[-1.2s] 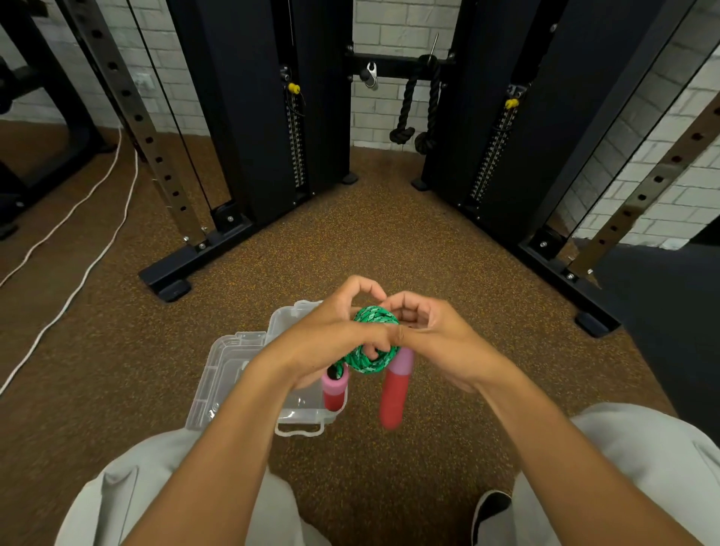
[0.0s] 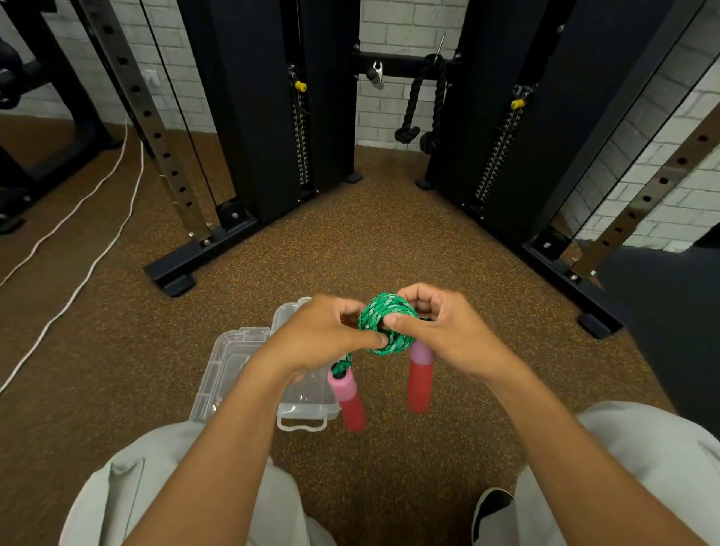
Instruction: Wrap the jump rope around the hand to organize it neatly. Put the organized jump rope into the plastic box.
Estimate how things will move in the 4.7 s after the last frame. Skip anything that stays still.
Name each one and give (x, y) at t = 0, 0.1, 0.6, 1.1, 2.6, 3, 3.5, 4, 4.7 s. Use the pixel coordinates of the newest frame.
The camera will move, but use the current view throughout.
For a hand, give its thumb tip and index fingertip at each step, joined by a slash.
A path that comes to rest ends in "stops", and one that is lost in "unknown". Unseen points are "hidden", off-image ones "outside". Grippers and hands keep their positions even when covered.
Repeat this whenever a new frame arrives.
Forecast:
green jump rope with red and pink handles: (385, 341) (383, 345) (376, 350) (355, 348) (308, 349) (312, 364) (307, 372) (303, 369) (303, 360)
left hand: (386, 344)/(387, 327) (381, 348)/(387, 314) (370, 344)/(388, 301) (341, 338)/(366, 292) (301, 331)/(310, 320) (303, 340)/(304, 335) (303, 342)/(303, 338) (306, 341)/(300, 339) (250, 352)/(251, 351)
right hand: (387, 319)/(388, 309) (385, 325)/(386, 314) (374, 337)/(376, 322) (352, 388)/(333, 356) (303, 353)/(304, 351) (304, 364)/(328, 357) (310, 377)/(314, 366) (296, 373)/(301, 375) (292, 353)/(291, 349)

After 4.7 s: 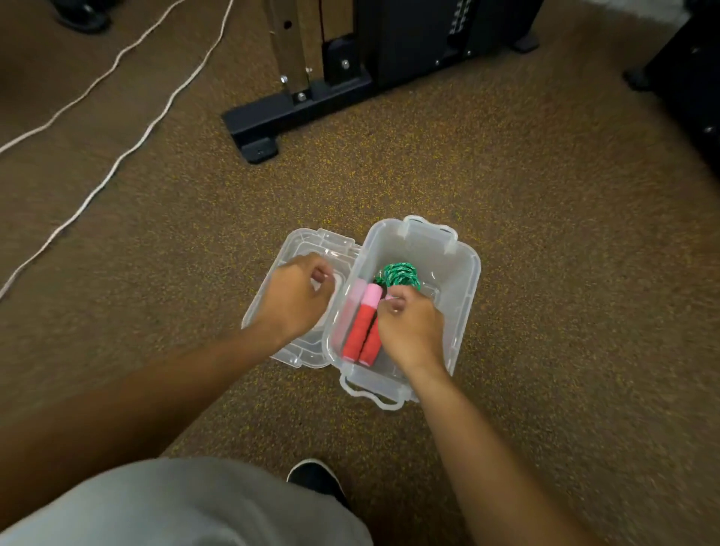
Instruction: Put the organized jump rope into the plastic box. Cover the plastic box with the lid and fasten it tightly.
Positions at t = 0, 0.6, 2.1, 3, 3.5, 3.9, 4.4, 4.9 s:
clear plastic lid with handle: (313, 295) (317, 298) (388, 301) (412, 316) (413, 325) (411, 326) (411, 325) (424, 302)
left hand: (327, 277)/(329, 276) (292, 315)/(273, 281) (351, 279)/(346, 272) (404, 270)/(390, 231) (436, 239)/(432, 212) (434, 241)/(434, 212) (434, 236)/(434, 217) (390, 406)/(397, 362)
right hand: (386, 302)/(383, 292) (352, 304)/(350, 294) (446, 302)/(461, 298) (479, 279)/(514, 256) (468, 235)/(470, 242) (469, 236)/(469, 235) (470, 242)/(468, 244) (411, 430)/(428, 382)

